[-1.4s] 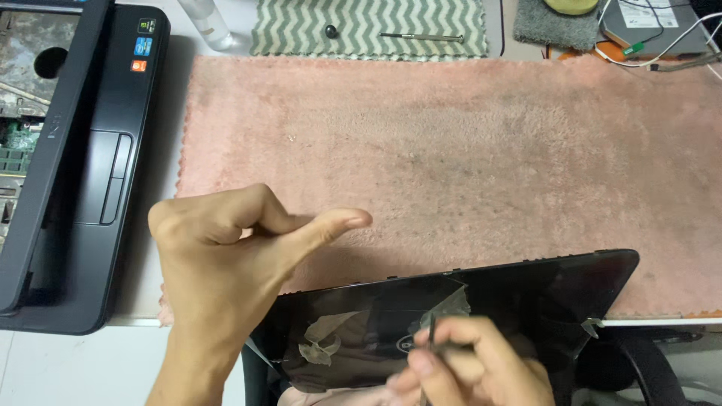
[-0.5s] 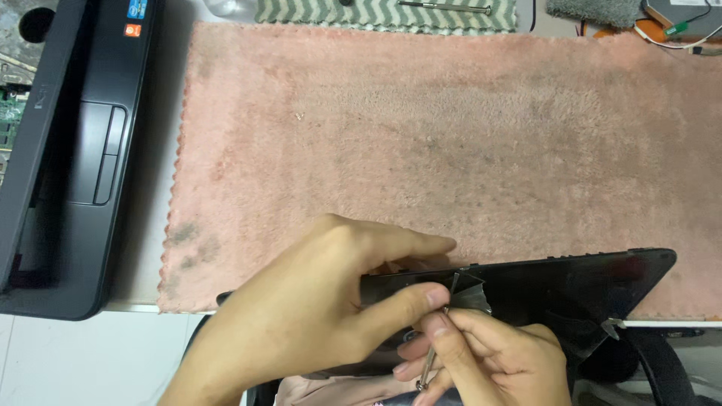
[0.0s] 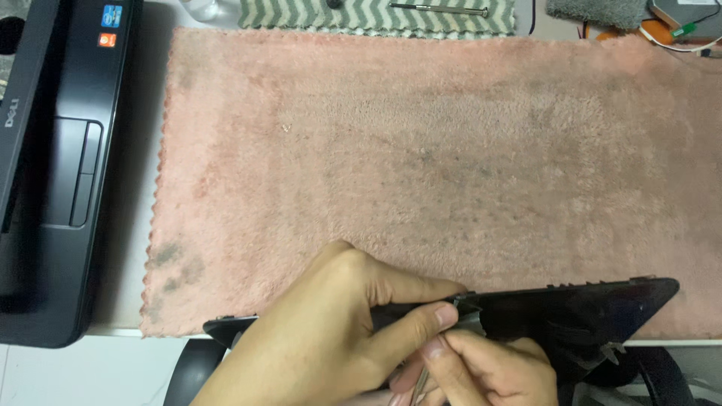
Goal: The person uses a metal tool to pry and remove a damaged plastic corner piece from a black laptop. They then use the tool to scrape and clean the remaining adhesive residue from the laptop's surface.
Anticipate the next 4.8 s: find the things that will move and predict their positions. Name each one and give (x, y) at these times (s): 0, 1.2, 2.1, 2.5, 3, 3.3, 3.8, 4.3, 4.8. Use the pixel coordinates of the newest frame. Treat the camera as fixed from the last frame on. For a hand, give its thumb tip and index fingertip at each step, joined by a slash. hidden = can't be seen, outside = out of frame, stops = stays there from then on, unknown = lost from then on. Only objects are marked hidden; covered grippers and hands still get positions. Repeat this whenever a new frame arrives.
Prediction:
black laptop screen lid: (451, 333) (452, 331) (461, 351) (453, 337) (436, 342) (434, 345) (438, 343) (434, 345) (432, 347)
metal flat screwdriver: (426, 370) hidden (618, 344) (561, 347) (513, 374) (507, 325) (583, 367) (571, 361) (614, 391)
left hand: (461, 315)/(412, 378) (455, 296)/(461, 316) (484, 346)/(484, 348) outside/(481, 339) outside/(457, 372) (441, 368)/(468, 327) (434, 324)/(464, 324) (438, 323)/(466, 326) (439, 318)/(463, 321)
right hand: (431, 342)/(406, 392) (548, 273)/(569, 292) (592, 358)/(561, 322) (517, 328)/(514, 294) (499, 337)/(474, 314) (491, 302)/(481, 306) (535, 311)/(528, 298) (504, 302)/(510, 319) (552, 313)/(556, 331)

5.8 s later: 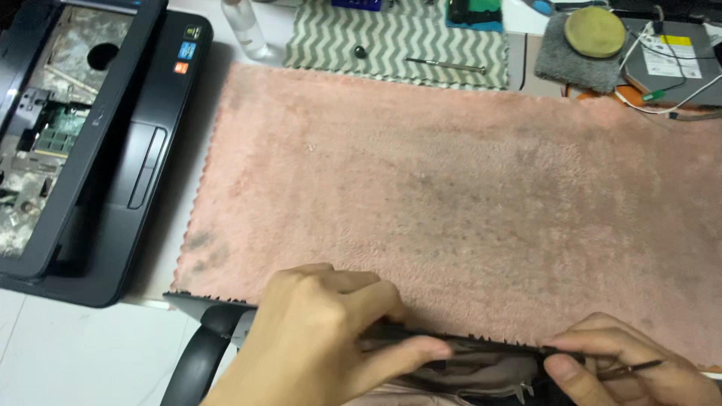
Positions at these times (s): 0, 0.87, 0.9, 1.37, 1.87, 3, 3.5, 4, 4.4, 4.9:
black laptop screen lid: (406, 355) (367, 332) (367, 329) (375, 308) (363, 299) (370, 286) (372, 287) (383, 288) (382, 294) (387, 296)
metal flat screwdriver: (623, 371) (624, 220) (617, 218) (419, 219) (398, 243) hidden hidden (403, 275) (386, 269) (386, 262)
left hand: (451, 359)/(387, 335) (406, 390)/(419, 299) (404, 380)/(416, 299) (381, 341)/(402, 307) (367, 312)/(374, 322) (379, 292)/(368, 313) (387, 295)/(386, 309) (394, 294)/(395, 304) (395, 295)/(399, 308) (404, 296)/(405, 308)
right hand: (551, 363)/(538, 348) (634, 260)/(626, 239) (632, 258)/(626, 227) (412, 236)/(406, 250) (386, 273)/(395, 276) unknown

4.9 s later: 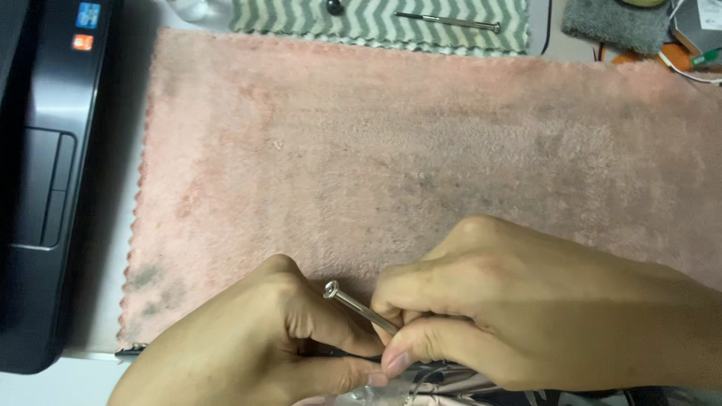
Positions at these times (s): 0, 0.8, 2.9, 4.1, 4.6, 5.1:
black laptop screen lid: (378, 381) (393, 375) (408, 373) outside outside outside
metal flat screwdriver: (375, 318) (389, 309) (441, 311) outside outside outside
left hand: (401, 391)/(402, 392) (407, 385)/(383, 391) (400, 387)/(365, 391) outside outside outside
right hand: (377, 355)/(450, 360) (389, 350)/(447, 357) (655, 360)/outside outside outside outside

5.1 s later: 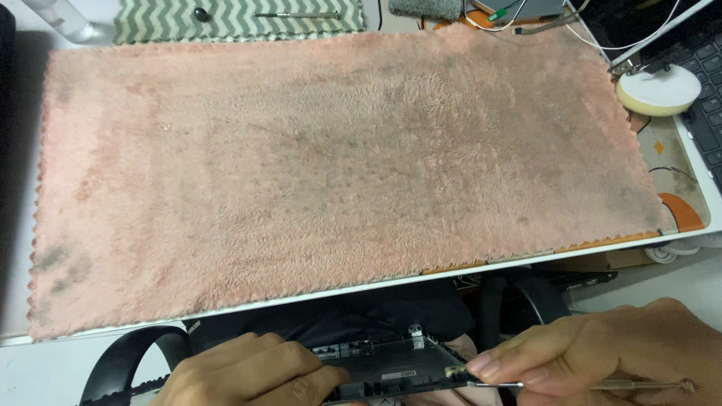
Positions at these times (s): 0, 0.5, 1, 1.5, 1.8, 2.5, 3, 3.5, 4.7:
black laptop screen lid: (355, 376) (366, 373) (351, 353) (352, 347) (354, 344) (354, 340) (339, 305) (340, 303) (367, 283)
metal flat screwdriver: (581, 385) (550, 368) (579, 341) (570, 329) (571, 328) (579, 331) (548, 285) (560, 307) (515, 249)
left hand: (341, 399)/(352, 384) (349, 385)/(356, 380) (365, 383)/(347, 353) (363, 375)/(345, 344) (365, 374)/(345, 345) (368, 363)/(355, 336) (355, 320)/(348, 303) (360, 320)/(347, 306) (354, 292)/(346, 283)
right hand: (558, 401)/(525, 396) (489, 393)/(485, 391) (541, 365)/(513, 335) (524, 351)/(516, 332) (526, 350)/(517, 335) (568, 351)/(538, 337) (544, 318)/(504, 284) (530, 315)/(481, 313) (487, 261)/(458, 253)

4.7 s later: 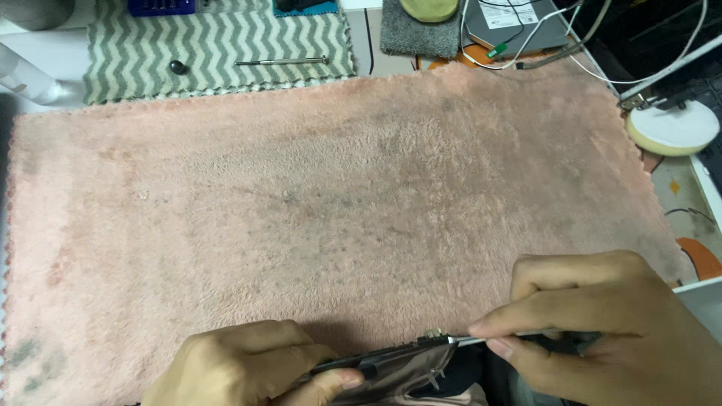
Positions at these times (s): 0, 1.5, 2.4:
black laptop screen lid: (367, 372) (262, 371) outside
metal flat screwdriver: (530, 334) (494, 258) (473, 343)
left hand: (353, 389)/(343, 370) (288, 354)/(321, 331) outside
right hand: (498, 343)/(467, 336) (485, 272)/(467, 252) (448, 372)/(425, 358)

